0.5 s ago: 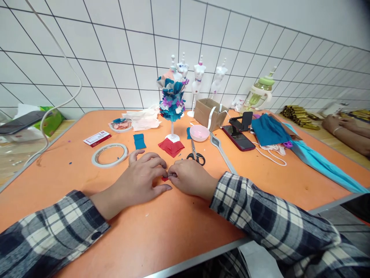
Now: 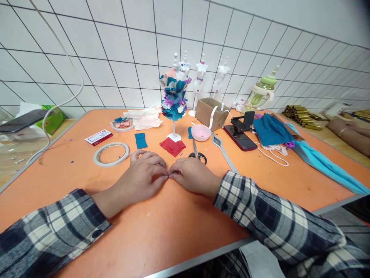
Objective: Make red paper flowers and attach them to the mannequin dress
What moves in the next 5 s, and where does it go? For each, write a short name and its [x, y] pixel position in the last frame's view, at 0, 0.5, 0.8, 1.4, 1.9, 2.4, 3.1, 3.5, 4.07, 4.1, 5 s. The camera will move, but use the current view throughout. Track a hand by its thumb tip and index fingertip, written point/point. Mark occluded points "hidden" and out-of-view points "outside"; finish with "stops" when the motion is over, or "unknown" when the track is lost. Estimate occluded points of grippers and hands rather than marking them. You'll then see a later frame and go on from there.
small red paper bow: [168, 176] [164, 163] [166, 164] [167, 161] [172, 162] [175, 164] [178, 170] [178, 171] [176, 170] [176, 170] [177, 194]
left hand: [164, 175]/[166, 178] [162, 164]/[160, 167] [164, 164]/[160, 168] [166, 162]/[162, 168] [170, 164]/[168, 169] [171, 166]/[171, 170] [174, 170]/[174, 174] [176, 173]/[175, 177] [174, 170]/[172, 176] [174, 170]/[172, 176] [177, 193]/[178, 198]
right hand: [172, 173]/[170, 176] [205, 152]/[204, 154] [201, 155]/[201, 156] [194, 148]/[190, 153] [172, 171]/[176, 169] [171, 175]/[177, 163] [171, 177]/[178, 171] [170, 179]/[179, 174] [169, 181]/[176, 171] [169, 181]/[175, 169] [177, 189]/[174, 185]

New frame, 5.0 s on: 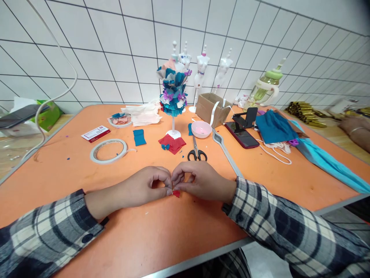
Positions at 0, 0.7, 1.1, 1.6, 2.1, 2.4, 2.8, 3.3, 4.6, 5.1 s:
small red paper bow: [176, 193] [174, 175] [170, 169] [173, 174] [171, 182] [174, 176] [157, 185] stops
small teal paper bow: [165, 148] [165, 148] [165, 148] [165, 148] [165, 148] [165, 148] [164, 147] [172, 157] [174, 107] [176, 110]
larger red paper rectangle: [172, 144] [172, 144] [172, 144] [172, 144] [172, 144] [172, 144] [172, 144] [179, 155] [172, 157] [172, 157]
left hand: [176, 192]/[177, 197] [173, 176]/[171, 180] [170, 168]/[171, 172] [172, 174]/[173, 182] [154, 147]/[157, 146] [161, 144]/[162, 144] [158, 144]/[161, 145] [167, 156]/[169, 157] [176, 128]/[174, 135] [176, 130]/[174, 137]
right hand: [175, 188]/[173, 184] [177, 182]/[171, 185] [172, 173]/[173, 162] [169, 179]/[173, 174] [173, 183]/[173, 184] [173, 185]/[174, 175] [173, 189]/[177, 180] [174, 159]/[175, 156] [176, 111]/[179, 106] [178, 114]/[185, 108]

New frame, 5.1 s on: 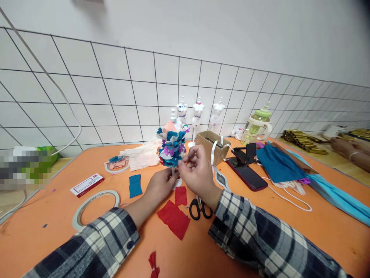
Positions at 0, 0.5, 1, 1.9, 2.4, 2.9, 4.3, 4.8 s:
small teal paper bow: [178, 164] [173, 167] [176, 165] [175, 167] [175, 169] [170, 180] [177, 166] [178, 185]
right hand: [180, 163]/[187, 159] [182, 166]/[173, 166] [181, 165]/[178, 161] [177, 165]/[180, 170] [177, 167]/[180, 170] [174, 176]/[173, 177] [180, 163]/[178, 168] [181, 184]/[176, 190]

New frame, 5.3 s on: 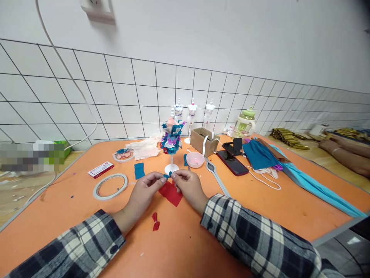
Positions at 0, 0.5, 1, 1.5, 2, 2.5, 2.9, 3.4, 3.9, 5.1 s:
small teal paper bow: [168, 175] [168, 175] [170, 173] [168, 175] [169, 176] [168, 177] [169, 177] [169, 178] [175, 158] [175, 154]
left hand: [167, 177]/[166, 180] [167, 177]/[167, 179] [166, 176]/[166, 180] [170, 179]/[169, 182] [170, 178]/[168, 180] [170, 179]/[167, 182] [171, 177]/[169, 181] [171, 180]/[169, 181] [165, 169]/[164, 167] [176, 164]/[177, 163]
right hand: [171, 175]/[169, 176] [169, 176]/[170, 178] [171, 173]/[170, 176] [170, 176]/[170, 178] [170, 176]/[171, 180] [170, 177]/[171, 179] [171, 177]/[171, 177] [171, 175]/[172, 176] [177, 159]/[181, 156] [176, 152]/[177, 154]

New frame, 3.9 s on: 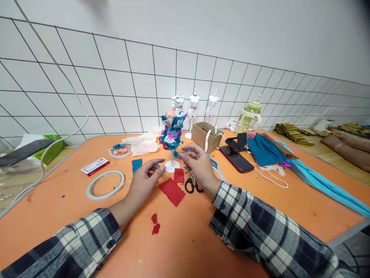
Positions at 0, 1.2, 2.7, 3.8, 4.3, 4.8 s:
small red paper bow: [155, 224] [155, 224] [155, 224] [163, 201] [161, 198] [163, 203]
left hand: [165, 167]/[164, 164] [177, 161]/[178, 159] [147, 188]/[150, 189] [158, 201]/[159, 205] [159, 196]/[163, 190] [163, 203]/[166, 203]
right hand: [179, 156]/[183, 153] [177, 148]/[179, 150] [163, 216]/[169, 209] [162, 210]/[160, 194] [166, 198]/[163, 198] [166, 202]/[163, 199]

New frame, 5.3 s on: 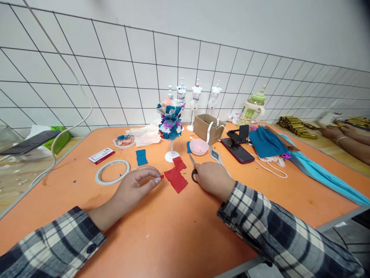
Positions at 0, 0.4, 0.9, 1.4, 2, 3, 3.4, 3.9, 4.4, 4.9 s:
small red paper bow: [161, 177] [157, 172] [155, 171] [156, 173] [161, 176] [160, 175] [161, 175] [162, 177] [162, 174] [166, 174]
black-handled scissors: [195, 168] [197, 167] [194, 166] [177, 186] [176, 191] [175, 191] [176, 191] [176, 191] [187, 170] [193, 172]
small red paper square: [179, 164] [182, 152] [183, 204] stops
left hand: [161, 179]/[160, 183] [157, 175]/[156, 177] [154, 172]/[153, 173] [157, 175]/[157, 175] [160, 178]/[161, 180] [160, 177]/[161, 179] [162, 178]/[161, 181] [164, 180]/[162, 184] [165, 174]/[164, 176] [164, 178]/[167, 172]
right hand: [199, 174]/[199, 172] [204, 172]/[204, 168] [196, 174]/[194, 171] [175, 206]/[181, 194] [173, 210]/[178, 197] [171, 210]/[178, 201] [171, 208]/[179, 203] [171, 208]/[182, 203] [181, 181]/[184, 172] [192, 181]/[191, 168]

